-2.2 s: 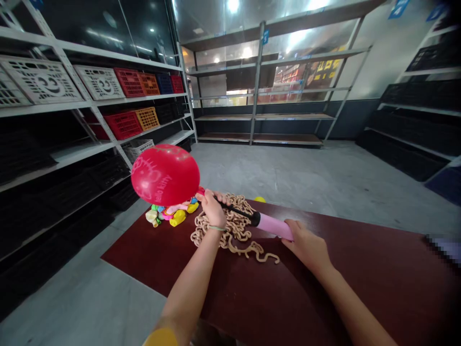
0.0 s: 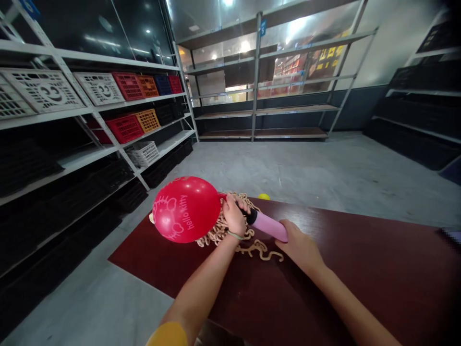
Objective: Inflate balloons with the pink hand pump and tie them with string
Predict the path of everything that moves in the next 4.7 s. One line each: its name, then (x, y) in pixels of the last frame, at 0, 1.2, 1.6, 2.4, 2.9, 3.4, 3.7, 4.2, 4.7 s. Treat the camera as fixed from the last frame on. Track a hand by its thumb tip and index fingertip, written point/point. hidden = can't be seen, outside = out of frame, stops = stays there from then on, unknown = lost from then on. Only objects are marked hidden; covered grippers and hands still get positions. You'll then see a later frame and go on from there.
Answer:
red Hello Kitty balloon: (187, 210) (179, 198) (178, 213) (196, 170) (235, 179) (255, 187) (258, 189) (265, 189) (263, 194)
pink hand pump: (265, 223) (261, 223) (253, 221) (255, 229) (258, 229) stops
left hand: (229, 190)/(237, 203) (225, 188)/(231, 200) (215, 192)/(222, 198) (225, 201)/(227, 215) (232, 215)/(229, 218) (233, 215)/(232, 213) (234, 215)/(232, 215) (232, 207)/(236, 217) (242, 219)/(243, 219)
right hand: (279, 238)/(277, 225) (275, 238)/(276, 223) (271, 239)/(269, 224) (271, 240)/(270, 222) (271, 238)/(266, 226) (237, 214)/(224, 207) (238, 211)/(234, 207) (247, 209)/(238, 207) (269, 228)/(252, 220)

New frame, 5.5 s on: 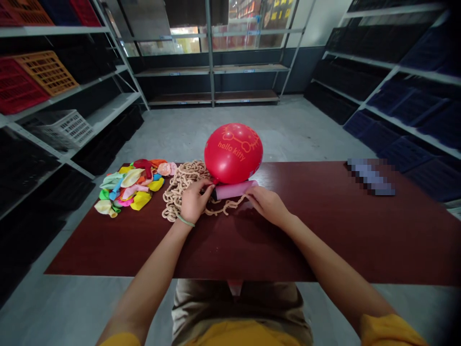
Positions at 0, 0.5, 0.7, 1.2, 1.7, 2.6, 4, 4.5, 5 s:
red Hello Kitty balloon: (233, 154) (227, 155) (225, 163) (226, 153) (213, 146) (196, 141) (186, 147) (196, 147) (195, 151)
short beige string piece: (241, 200) (220, 166) (194, 155) (202, 173) (200, 170) (199, 166) (202, 175) (201, 176) (195, 180)
left hand: (213, 186)/(213, 185) (211, 184)/(212, 185) (209, 184)/(210, 185) (201, 178)/(202, 179) (198, 176)/(199, 179) (196, 174)/(197, 179) (199, 180)/(205, 179) (201, 179)/(204, 184) (213, 187)/(209, 191)
right hand: (249, 197)/(245, 197) (227, 150)/(225, 151) (203, 139)/(205, 140) (211, 172)/(211, 171) (215, 171)/(211, 174) (210, 172)/(209, 169) (211, 177)/(211, 176) (208, 173)/(214, 174) (191, 179)/(207, 180)

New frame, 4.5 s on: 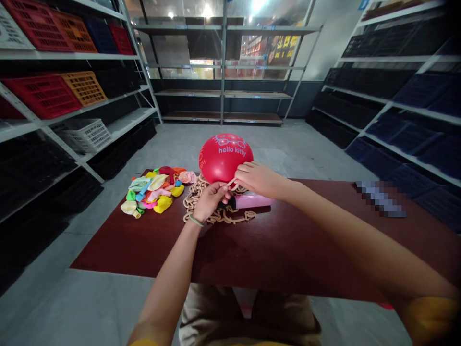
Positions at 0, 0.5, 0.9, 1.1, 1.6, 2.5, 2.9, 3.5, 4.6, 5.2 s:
red Hello Kitty balloon: (226, 159) (222, 162) (229, 160) (232, 160) (241, 163) stops
short beige string piece: (230, 184) (222, 188) (226, 189) (228, 188) (238, 188) (236, 204) (233, 203) (234, 201) (235, 195) (235, 193)
left hand: (229, 186)/(230, 192) (236, 196)/(231, 200) (227, 186)/(232, 197) (228, 186)/(234, 196) (235, 189)/(234, 196) (241, 203)/(238, 201) (236, 200)/(233, 198) (236, 200)/(234, 197) (233, 195)/(232, 195) (232, 192)/(230, 193)
right hand: (236, 182)/(240, 183) (220, 186)/(232, 188) (234, 182)/(235, 187) (238, 181)/(235, 185) (250, 186)/(246, 188) (246, 198)/(241, 197) (244, 201)/(242, 203) (244, 199)/(239, 196) (248, 195)/(246, 197) (249, 191)/(248, 192)

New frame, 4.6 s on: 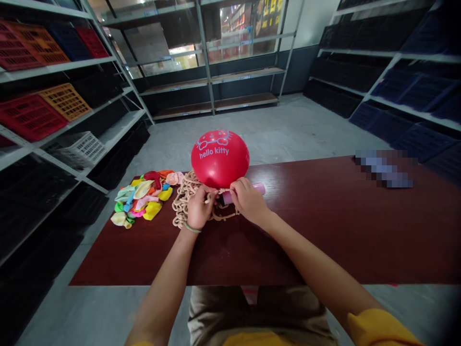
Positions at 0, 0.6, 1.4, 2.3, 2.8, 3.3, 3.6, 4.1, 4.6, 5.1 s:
red Hello Kitty balloon: (220, 160) (220, 157) (234, 142) hidden hidden hidden hidden hidden hidden hidden
pink hand pump: (232, 197) (232, 197) (232, 197) (232, 197) (232, 197) (232, 197) (232, 197) (232, 199) (245, 189) (247, 185)
short beige string piece: (218, 192) (219, 190) (237, 147) hidden hidden hidden hidden hidden hidden hidden
pink balloon: (137, 212) (137, 212) (137, 212) (137, 212) (140, 210) (144, 208) (173, 200) (207, 187) (190, 188) (195, 193)
left hand: (216, 193)/(215, 192) (216, 189)/(214, 190) (237, 163)/(231, 152) (159, 212)/(159, 206) (148, 208)/(145, 199) (150, 208)/(152, 204) (171, 196)/(175, 200) (204, 181)/(207, 178) (187, 180)/(188, 183) (196, 181)/(199, 182)
right hand: (232, 190)/(231, 192) (233, 185)/(233, 186) (251, 191)/(248, 188) (220, 222)/(212, 221) (191, 224)/(186, 222) (191, 223)/(187, 221) (212, 200)/(208, 197) (244, 202)/(239, 187) (257, 196)/(255, 184) (256, 193)/(253, 176)

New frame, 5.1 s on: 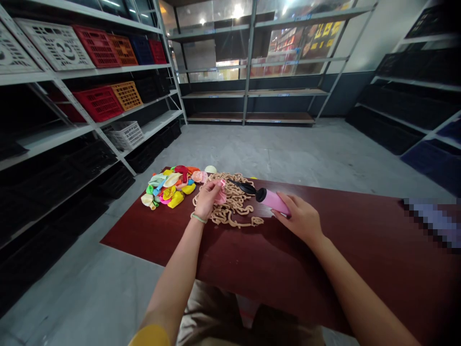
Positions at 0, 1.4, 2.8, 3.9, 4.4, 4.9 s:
pink hand pump: (270, 199) (263, 201) (246, 209) (251, 207) (254, 204) (251, 208)
pink balloon: (220, 194) (225, 181) (165, 189) (180, 180) (172, 176) (192, 180)
left hand: (222, 183)/(224, 185) (229, 189)/(227, 196) (185, 181)/(184, 186) (205, 182)/(202, 187) (198, 177)/(197, 181) (222, 184)/(221, 189)
right hand: (277, 210)/(278, 192) (270, 211)/(272, 195) (259, 221)/(258, 203) (260, 219)/(262, 203) (265, 215)/(266, 200) (257, 220)/(260, 204)

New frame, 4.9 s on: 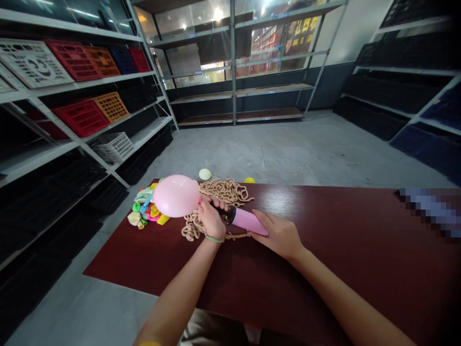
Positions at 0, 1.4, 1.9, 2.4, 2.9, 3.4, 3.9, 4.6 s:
pink hand pump: (243, 219) (243, 215) (246, 215) (243, 217) (250, 212) (243, 214) (247, 214) (247, 215)
pink balloon: (176, 196) (154, 199) (162, 194) (179, 182) (148, 193) (165, 194) (153, 204) (146, 199)
left hand: (210, 196)/(210, 201) (190, 192)/(191, 199) (197, 192)/(198, 198) (209, 192)/(210, 199) (187, 193)/(186, 197) (203, 193)/(203, 198) (194, 195)/(193, 200) (187, 193)/(185, 198)
right hand: (252, 230)/(253, 212) (258, 224)/(258, 205) (259, 222)/(259, 206) (250, 227)/(251, 210) (266, 219)/(263, 203) (256, 225)/(256, 206) (257, 224)/(259, 207) (262, 223)/(261, 206)

